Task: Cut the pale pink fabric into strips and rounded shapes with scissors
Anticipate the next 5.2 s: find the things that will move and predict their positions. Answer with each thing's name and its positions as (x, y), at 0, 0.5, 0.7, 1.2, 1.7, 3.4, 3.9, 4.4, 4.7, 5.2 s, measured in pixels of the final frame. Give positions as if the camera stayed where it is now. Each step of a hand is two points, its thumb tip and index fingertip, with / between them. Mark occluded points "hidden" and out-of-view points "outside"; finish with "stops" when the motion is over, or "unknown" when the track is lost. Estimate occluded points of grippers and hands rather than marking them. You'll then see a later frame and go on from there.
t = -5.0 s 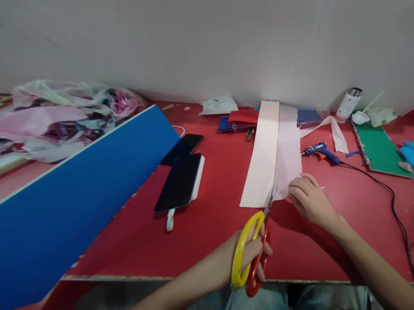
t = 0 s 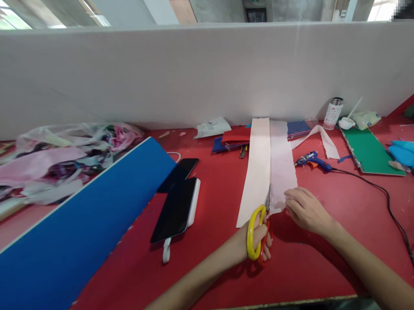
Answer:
scissors with yellow and red handles: (263, 223) (263, 221) (260, 220) (262, 209) (263, 210) (263, 203) (265, 203) (264, 200) (264, 199) (266, 195)
left hand: (276, 226)/(269, 227) (278, 224)/(269, 220) (276, 222)/(268, 215) (270, 215)/(270, 215) (276, 213)/(269, 222) (272, 208)/(269, 201) (274, 203)/(278, 211) unknown
right hand: (290, 205)/(284, 208) (290, 206)/(284, 210) (291, 206)/(284, 210) (289, 208)/(283, 212) (289, 207)/(283, 211) (294, 188)/(289, 183) (289, 200)/(282, 193) stops

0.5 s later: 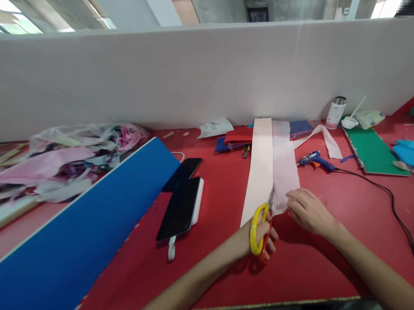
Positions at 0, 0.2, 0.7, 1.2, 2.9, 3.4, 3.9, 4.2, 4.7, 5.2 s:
scissors with yellow and red handles: (265, 220) (262, 219) (264, 209) (265, 209) (265, 202) (267, 203) (267, 200) (266, 198) (268, 195) (268, 193)
left hand: (280, 224)/(272, 220) (279, 222)/(270, 215) (272, 214)/(272, 215) (278, 213)/(271, 222) (274, 207)/(271, 200) (276, 203)/(280, 211) unknown
right hand: (292, 206)/(286, 209) (293, 206)/(286, 210) (291, 208)/(285, 212) (291, 207)/(285, 211) (296, 187)/(291, 183) (291, 200)/(284, 193) stops

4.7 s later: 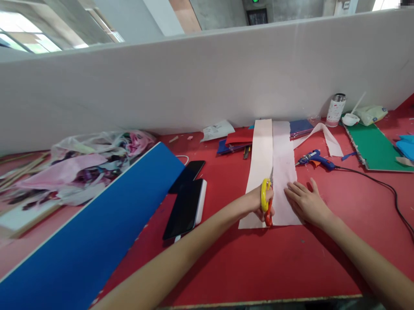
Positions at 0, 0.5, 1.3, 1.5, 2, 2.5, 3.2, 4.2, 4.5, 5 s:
scissors with yellow and red handles: (268, 195) (268, 192) (266, 194) (266, 193) (266, 189) (267, 186) (269, 187) (268, 181) (270, 176) (271, 177)
left hand: (275, 199)/(275, 201) (276, 196)/(275, 198) (275, 199)/(274, 200) (274, 199)/(273, 199) (274, 194)/(272, 194) (277, 190)/(274, 192) (279, 192)/(275, 194) (276, 183)/(274, 188) (278, 179)/(275, 184) (280, 182)/(276, 185)

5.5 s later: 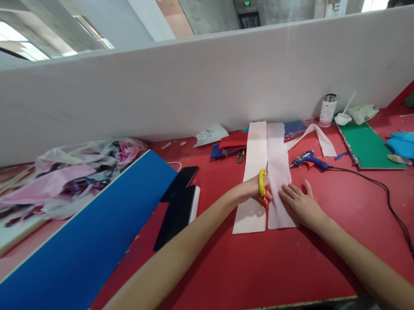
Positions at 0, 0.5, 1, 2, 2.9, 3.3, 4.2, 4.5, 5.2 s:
scissors with yellow and red handles: (264, 182) (264, 179) (264, 175) (263, 175) (263, 170) (264, 170) (263, 165) stops
left hand: (272, 185)/(270, 187) (273, 182)/(270, 188) (272, 179)/(270, 182) (271, 178)/(269, 183) (271, 174)/(267, 176) (269, 175)/(267, 179) (269, 168)/(268, 170) unknown

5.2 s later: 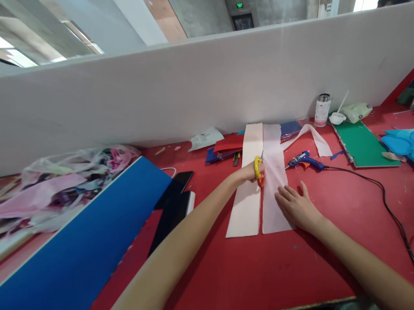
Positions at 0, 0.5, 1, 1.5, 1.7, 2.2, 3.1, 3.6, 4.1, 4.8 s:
long stiff cream strip: (250, 175) (247, 177) (247, 178) (245, 179) stops
right hand: (282, 204)/(275, 197) (282, 203)/(275, 196) (282, 203)/(275, 197) (282, 205)/(275, 199) (280, 207)/(275, 204) (281, 206)/(274, 198) (281, 206)/(273, 198) (281, 206)/(274, 199) (282, 207)/(275, 200) (279, 205)/(276, 205)

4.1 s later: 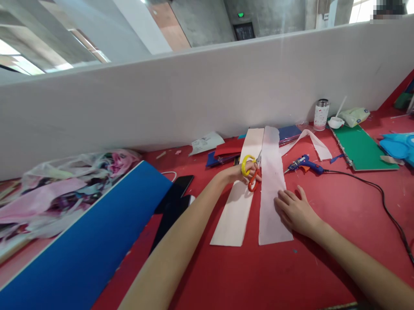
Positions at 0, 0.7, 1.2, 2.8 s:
wide pale pink fabric strip: (272, 179) (271, 181) (271, 181) (270, 187)
right hand: (282, 210)/(276, 204) (279, 209)/(276, 209) (277, 219)/(270, 215) (276, 225)/(265, 211)

